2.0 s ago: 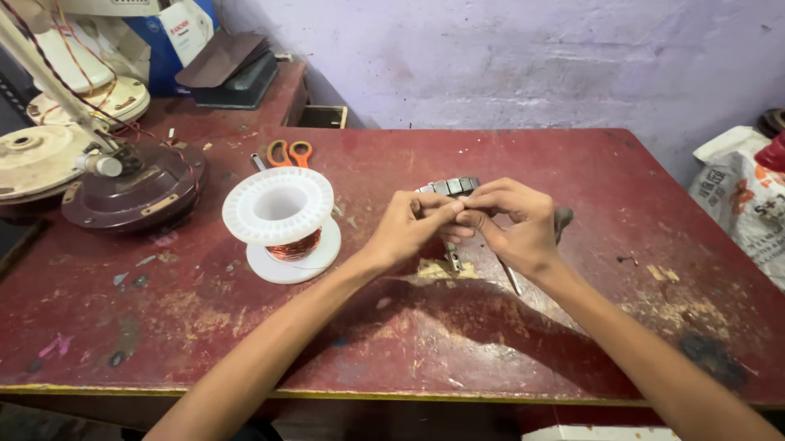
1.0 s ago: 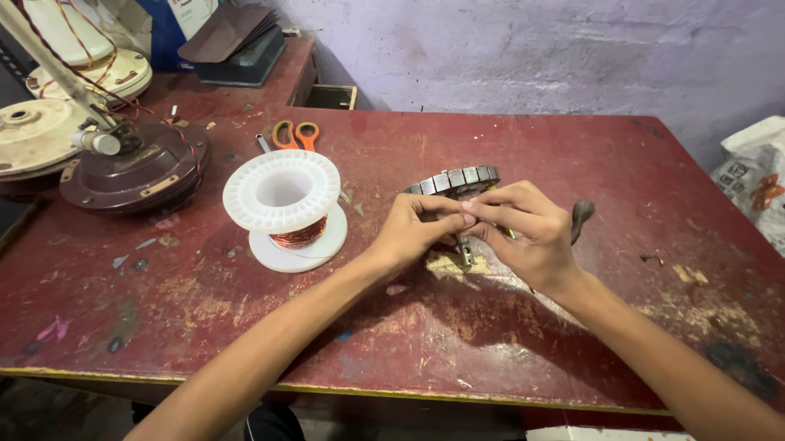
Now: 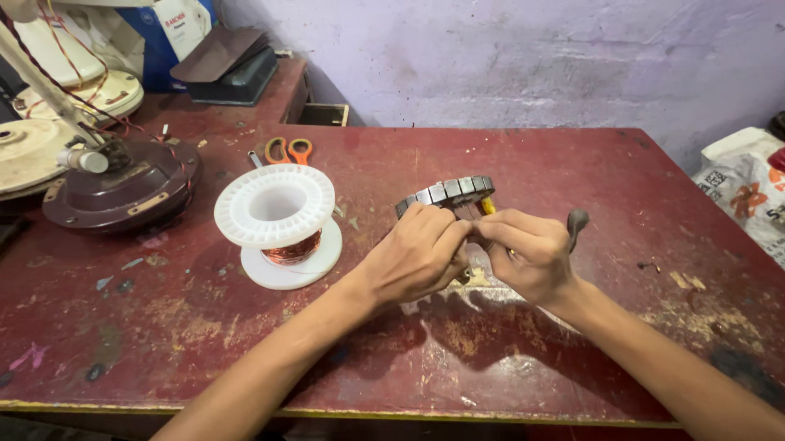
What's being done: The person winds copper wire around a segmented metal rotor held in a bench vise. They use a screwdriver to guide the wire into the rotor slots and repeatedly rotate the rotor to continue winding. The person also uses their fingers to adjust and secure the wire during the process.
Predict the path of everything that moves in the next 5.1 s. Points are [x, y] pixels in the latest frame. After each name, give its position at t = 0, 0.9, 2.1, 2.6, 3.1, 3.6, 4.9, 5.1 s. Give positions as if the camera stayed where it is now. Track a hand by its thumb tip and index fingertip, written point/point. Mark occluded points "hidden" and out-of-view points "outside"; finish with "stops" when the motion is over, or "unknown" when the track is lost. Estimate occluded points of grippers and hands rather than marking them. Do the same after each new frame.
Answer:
thin copper wire strand: [473, 228] [459, 226] [460, 226] [467, 205] [445, 212] [436, 216] [452, 215] [457, 218]
left hand: [461, 251]/[465, 227] [474, 288]/[472, 263] [433, 236]/[435, 208] [429, 240]/[436, 200] [416, 223]/[434, 192] [421, 222]/[438, 197] [434, 229]/[444, 206] [436, 230]/[450, 208]
right hand: [488, 229]/[475, 221] [460, 220]/[455, 209] [466, 217]/[471, 220] [476, 215]/[482, 206] [470, 213]/[461, 210] [442, 224]/[448, 211] [457, 230]/[466, 210] [459, 232]/[468, 213]

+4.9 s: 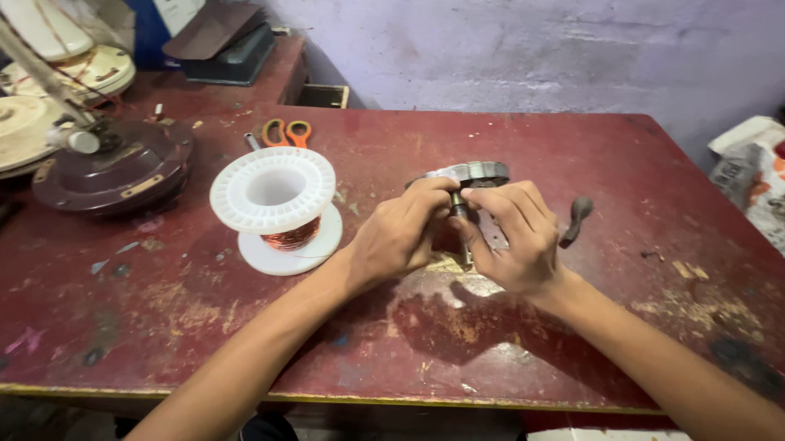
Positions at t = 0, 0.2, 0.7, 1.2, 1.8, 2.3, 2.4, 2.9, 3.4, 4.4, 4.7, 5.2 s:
thin copper wire strand: [455, 202] [461, 206] [456, 208] [457, 211] [463, 219] [460, 213] [459, 219] [463, 216] [459, 218] [465, 202] [456, 202] [453, 214]
left hand: [436, 217]/[448, 193] [438, 218]/[453, 195] [454, 210]/[455, 198] [449, 214]/[444, 204] [460, 223]/[460, 206] [457, 215]/[460, 205] [455, 219]/[453, 200] [460, 228]/[457, 212] [454, 215]/[443, 208] [467, 207]/[474, 216] [457, 205]/[463, 214] [455, 216]/[455, 218]
right hand: [460, 218]/[470, 198] [462, 220]/[473, 200] [462, 219]/[461, 202] [471, 220]/[458, 202] [476, 216]/[471, 208] [469, 218]/[464, 204] [467, 223]/[465, 206] [471, 218]/[465, 205] [473, 225]/[460, 204] [480, 208]/[474, 194] [465, 215]/[462, 194] [463, 217]/[461, 203]

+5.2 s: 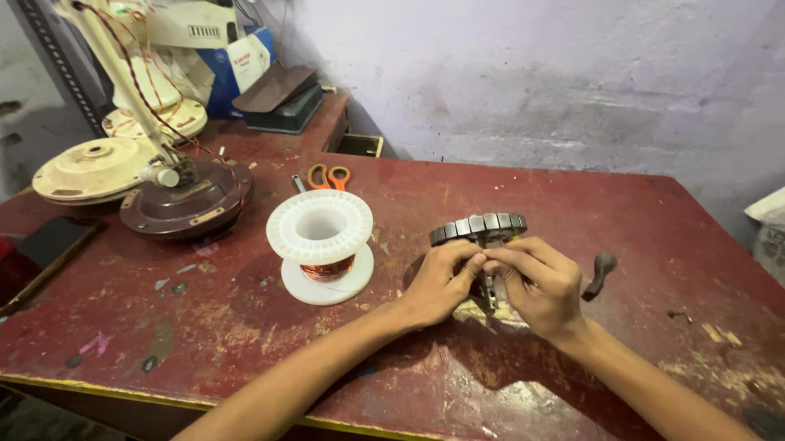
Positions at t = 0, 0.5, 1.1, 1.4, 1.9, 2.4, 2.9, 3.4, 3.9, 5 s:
segmented metal rotor with shaft: [478, 232] [478, 232] [478, 232] [478, 232] [478, 232] [478, 232] [478, 232] [478, 232] [479, 232] [496, 230]
thin copper wire strand: [485, 256] [487, 260] [490, 250] [488, 252] [490, 253] [491, 252] [497, 254] [507, 256] [554, 246] [541, 219]
left hand: [487, 258]/[486, 260] [487, 261]/[489, 256] [487, 254]/[491, 261] [486, 256]/[491, 256] [488, 256]/[489, 254] [486, 255]/[489, 254] [492, 258]/[496, 259] [488, 267]/[491, 258] [430, 246]/[445, 226] [444, 247]/[458, 217]
right hand: [494, 259]/[493, 247] [501, 255]/[495, 242] [502, 255]/[501, 248] [497, 258]/[492, 246] [495, 260]/[491, 244] [498, 256]/[497, 244] [512, 251]/[504, 241] [525, 246]/[522, 250] [595, 214]/[572, 230] [547, 215]/[539, 223]

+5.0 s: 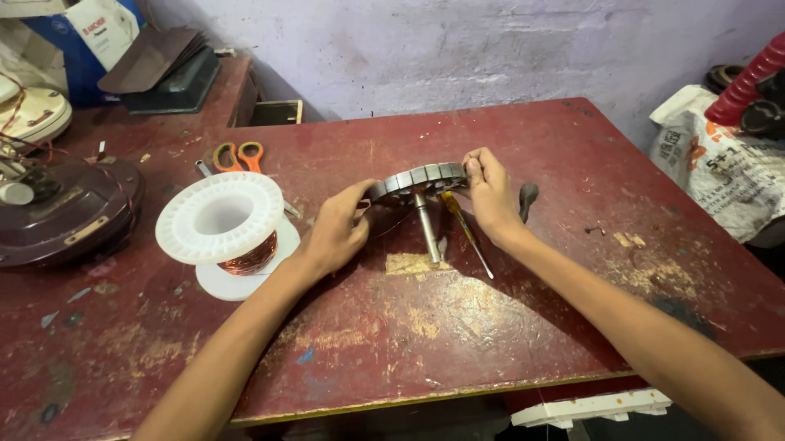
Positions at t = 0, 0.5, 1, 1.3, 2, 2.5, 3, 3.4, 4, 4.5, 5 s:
segmented metal rotor with shaft: [417, 186] [423, 188] [413, 191] [412, 194] [404, 195] [404, 194] [382, 199] stops
thin copper wire strand: [465, 167] [472, 167] [463, 169] [462, 171] [453, 171] [460, 169] [418, 236] [406, 224] [405, 221] [411, 222] [416, 215]
left hand: [367, 214]/[377, 180] [367, 213]/[377, 182] [361, 204]/[370, 194] [372, 210]/[370, 193] [372, 207]/[369, 191] [379, 210]/[368, 171] [417, 245]/[425, 236] [407, 224]/[412, 222] [407, 222]/[410, 221] [407, 220]/[412, 217] [415, 223]/[419, 209]
right hand: [470, 161]/[463, 171] [474, 161]/[466, 171] [466, 165]/[463, 174] [467, 167]/[465, 176] [460, 165]/[460, 172] [474, 163]/[471, 166] [422, 230]/[424, 227] [412, 226]/[414, 219] [418, 226]/[410, 216] [412, 233]/[412, 215] [428, 215]/[414, 201]

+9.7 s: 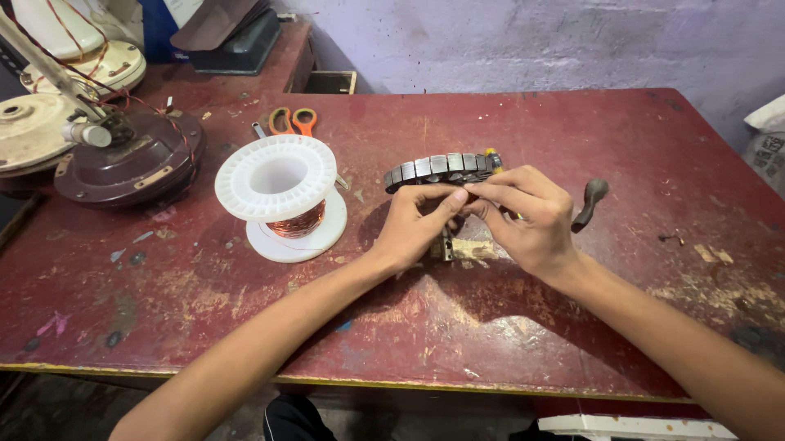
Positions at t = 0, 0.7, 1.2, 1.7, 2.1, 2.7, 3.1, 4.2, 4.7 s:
left hand: [463, 195]/[475, 196] [469, 206]/[476, 203] [470, 203]/[470, 215] [465, 198]/[473, 207] [463, 197]/[477, 205] [461, 193]/[468, 216] [452, 195]/[461, 207] [461, 187]/[463, 192] [461, 202]/[463, 203]

